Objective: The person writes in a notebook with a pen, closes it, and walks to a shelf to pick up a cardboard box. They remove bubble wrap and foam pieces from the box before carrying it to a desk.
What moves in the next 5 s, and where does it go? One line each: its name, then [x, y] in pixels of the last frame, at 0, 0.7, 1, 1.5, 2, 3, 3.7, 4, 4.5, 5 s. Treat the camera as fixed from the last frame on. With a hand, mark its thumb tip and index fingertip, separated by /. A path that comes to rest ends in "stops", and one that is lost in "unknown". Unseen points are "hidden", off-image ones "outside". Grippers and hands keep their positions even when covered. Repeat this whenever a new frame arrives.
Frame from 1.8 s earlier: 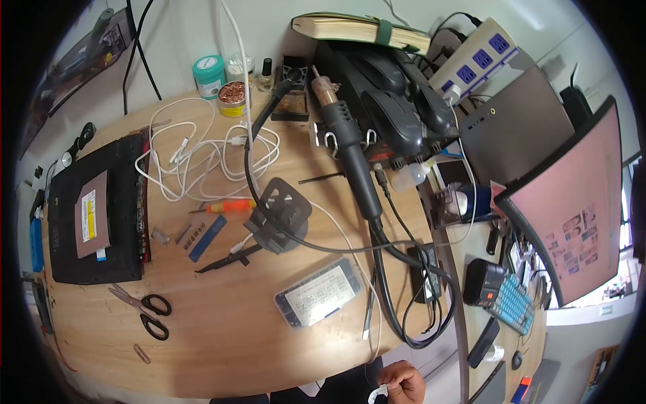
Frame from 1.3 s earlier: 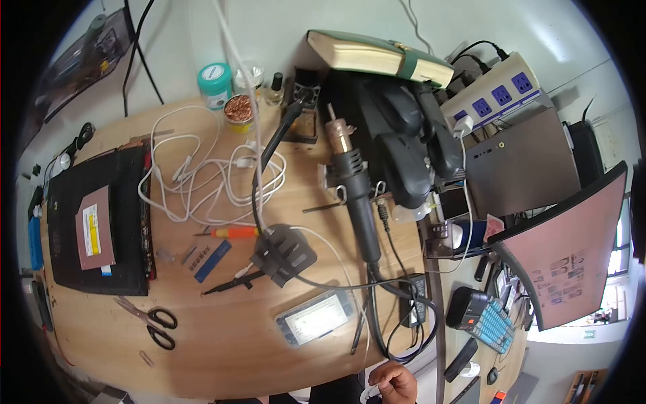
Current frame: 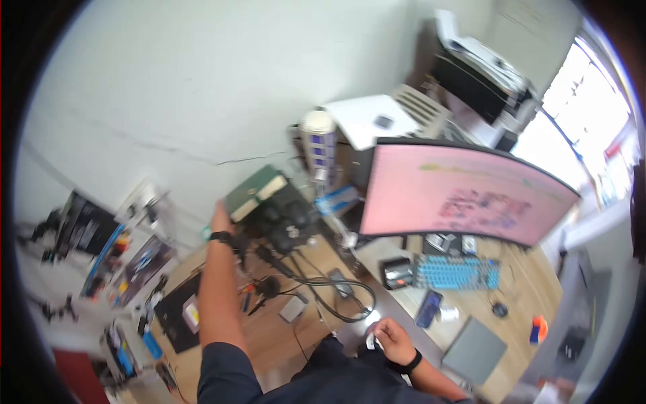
green notebook: [254, 193] [256, 187] [250, 180] [301, 289] [372, 381] [384, 394] [321, 397] [320, 390] [314, 387] [310, 383]
white barcode sticker: [371, 341] [371, 341] [372, 338] [352, 326] [379, 351] [439, 399] [435, 383] outside [370, 330] [363, 325]
blue pen: hidden hidden hidden hidden hidden hidden [325, 385] [324, 378] [320, 376] [318, 373]
blue pen cap: hidden hidden hidden hidden hidden hidden [318, 363] [317, 356] [314, 355] [311, 352]
left hand: [216, 199]/[229, 202] [231, 191]/[239, 198] [226, 197]/[233, 192] [291, 348]/[277, 310] [293, 356]/[304, 316] [326, 336]/[346, 331] [272, 335]/[292, 352] [273, 331]/[286, 348] [264, 330]/[280, 352] [260, 325]/[278, 346]
right hand: [376, 331]/[376, 332] [374, 333]/[369, 330] [376, 328]/[369, 328] [344, 340]/[346, 329] [389, 383]/[388, 364] [432, 400]/[435, 397] [432, 389]/[426, 378] outside [373, 332]/[379, 315] [362, 329]/[368, 314]

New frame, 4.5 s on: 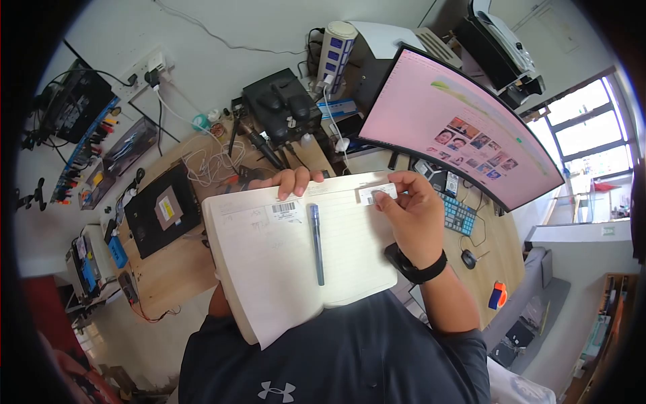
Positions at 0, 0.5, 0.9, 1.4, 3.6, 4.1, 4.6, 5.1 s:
green notebook: [311, 252] [308, 246] [303, 245] [301, 246] [284, 250] stops
white barcode sticker: [378, 194] [371, 189] [370, 189] [362, 191] [328, 199] hidden hidden hidden
blue pen: [317, 244] [315, 239] [312, 239] [309, 240] [435, 120] [323, 211] [329, 207] [335, 203]
blue pen cap: [314, 215] [312, 210] [309, 209] [306, 208] [261, 190] [259, 177] stops
left hand: [264, 180]/[277, 207] [261, 171]/[276, 199] [262, 173]/[274, 195] [260, 173]/[272, 199] [261, 179]/[261, 209] [256, 167]/[255, 202] [257, 165]/[256, 199] [262, 165]/[257, 198]
right hand: [381, 196]/[389, 179] [369, 193]/[377, 178] [367, 191]/[382, 176] [354, 235]/[358, 215] [451, 122]/[437, 136] [334, 210]/[316, 200] [325, 205]/[314, 205] [327, 202]/[316, 203]

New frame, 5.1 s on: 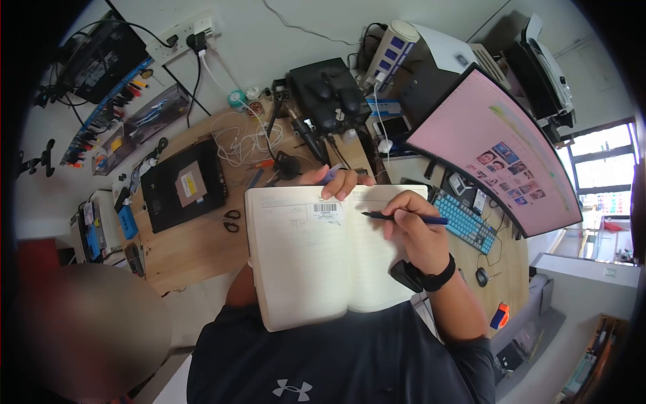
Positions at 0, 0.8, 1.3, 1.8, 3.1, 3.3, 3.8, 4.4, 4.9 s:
blue pen: [406, 217] [401, 223] [403, 222] [402, 224] [398, 224] [399, 224] [400, 224] [417, 224] [420, 225]
right hand: [397, 215]/[386, 213] [388, 227]/[380, 217] [389, 221]/[382, 214] [389, 222]/[382, 216] [388, 222]/[378, 217] [388, 222]/[379, 217] [390, 221]/[381, 218] [408, 221]/[400, 217] [408, 223]/[403, 218]

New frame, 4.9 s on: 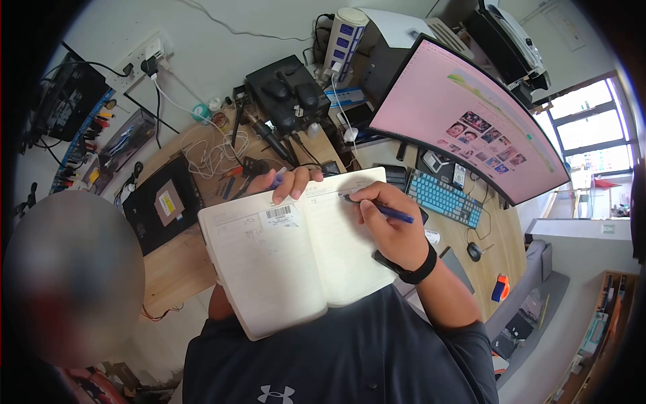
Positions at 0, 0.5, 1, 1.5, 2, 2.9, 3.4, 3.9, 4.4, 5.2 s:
green notebook: [311, 251] [312, 251] [306, 255] [307, 263] [296, 262] [296, 250] [311, 247] [396, 235] [342, 222] [243, 71]
blue pen: [378, 207] [380, 207] [389, 206] [336, 179] [323, 175] [306, 242] [313, 240] hidden hidden hidden
blue pen cap: [278, 179] [278, 179] [277, 180] [292, 179] [285, 180] [301, 213] [306, 211] hidden hidden hidden
left hand: [274, 167]/[275, 207] [274, 169]/[273, 204] [276, 168]/[274, 205] [279, 168]/[278, 203] [278, 165]/[278, 201] [265, 166]/[269, 199] [272, 160]/[275, 196] [347, 225]/[327, 164] [329, 207]/[304, 170] [226, 276]/[232, 278]
right hand: [365, 208]/[359, 203] [366, 207]/[359, 202] [378, 208]/[366, 200] [328, 182]/[330, 179] [313, 178]/[317, 177] [330, 260]/[310, 247] [389, 241]/[389, 209] [433, 261]/[407, 216] [364, 220]/[355, 209] [289, 68]/[286, 74]

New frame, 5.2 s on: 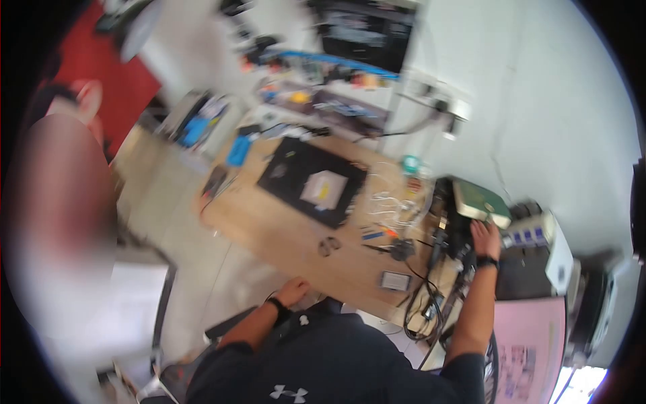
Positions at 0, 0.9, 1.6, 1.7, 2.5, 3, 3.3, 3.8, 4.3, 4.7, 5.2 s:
green notebook: [480, 202] [434, 236] hidden hidden hidden hidden hidden hidden hidden hidden hidden
black mesh office chair: [224, 338] [214, 380] [178, 382] [180, 385] [183, 391] hidden hidden hidden hidden hidden hidden
left hand: [307, 285]/[307, 289] [253, 324]/[244, 309] [202, 332]/[192, 332] [201, 335]/[192, 337] [161, 304]/[168, 308] [141, 286]/[145, 291] [130, 238]/[133, 243] [107, 207]/[112, 208] [89, 167]/[90, 169] [95, 175]/[96, 175] [89, 168]/[91, 169]
right hand: [493, 222]/[485, 219] [336, 331]/[334, 326] [181, 277]/[185, 277] [166, 276]/[170, 276] [68, 219]/[67, 216] [72, 142]/[72, 141] [78, 141]/[77, 140] [84, 137]/[84, 137] [89, 125]/[91, 124] [84, 125]/[85, 125] [83, 126]/[84, 126]

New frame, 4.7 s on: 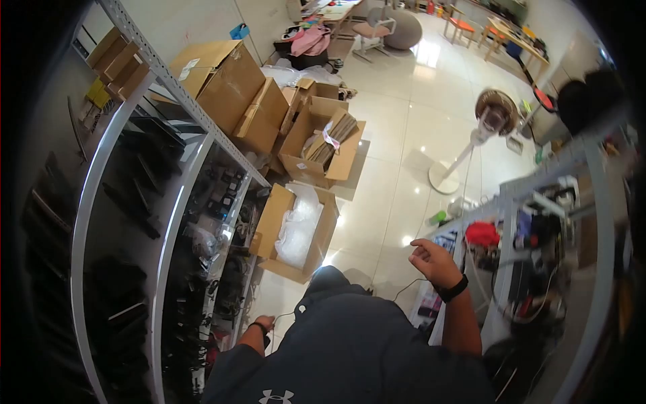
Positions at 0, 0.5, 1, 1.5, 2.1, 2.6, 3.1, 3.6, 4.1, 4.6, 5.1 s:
large cardboard box with white labels: [217, 83] [217, 83] [217, 83] [217, 83] [217, 83] [217, 83] [217, 83] [217, 83] [217, 83] [207, 81] [216, 57]
left hand: [274, 317]/[275, 323] [297, 213]/[299, 213] [322, 169]/[320, 170] [340, 156]/[339, 162] [335, 107]/[335, 112] [350, 95]/[350, 102] [376, 107]/[379, 114] [394, 136]/[398, 141] [308, 110]/[315, 110] [231, 54]/[223, 68] [244, 25]/[234, 31]
right hand: [412, 259]/[415, 247] [413, 135]/[414, 132] [417, 81]/[416, 79] [401, 61]/[399, 61] [430, 81]/[430, 85] [427, 80]/[428, 82] [394, 63]/[396, 64] [371, 59]/[371, 60] [355, 59]/[356, 60] [335, 60]/[336, 60] [311, 63]/[314, 62]

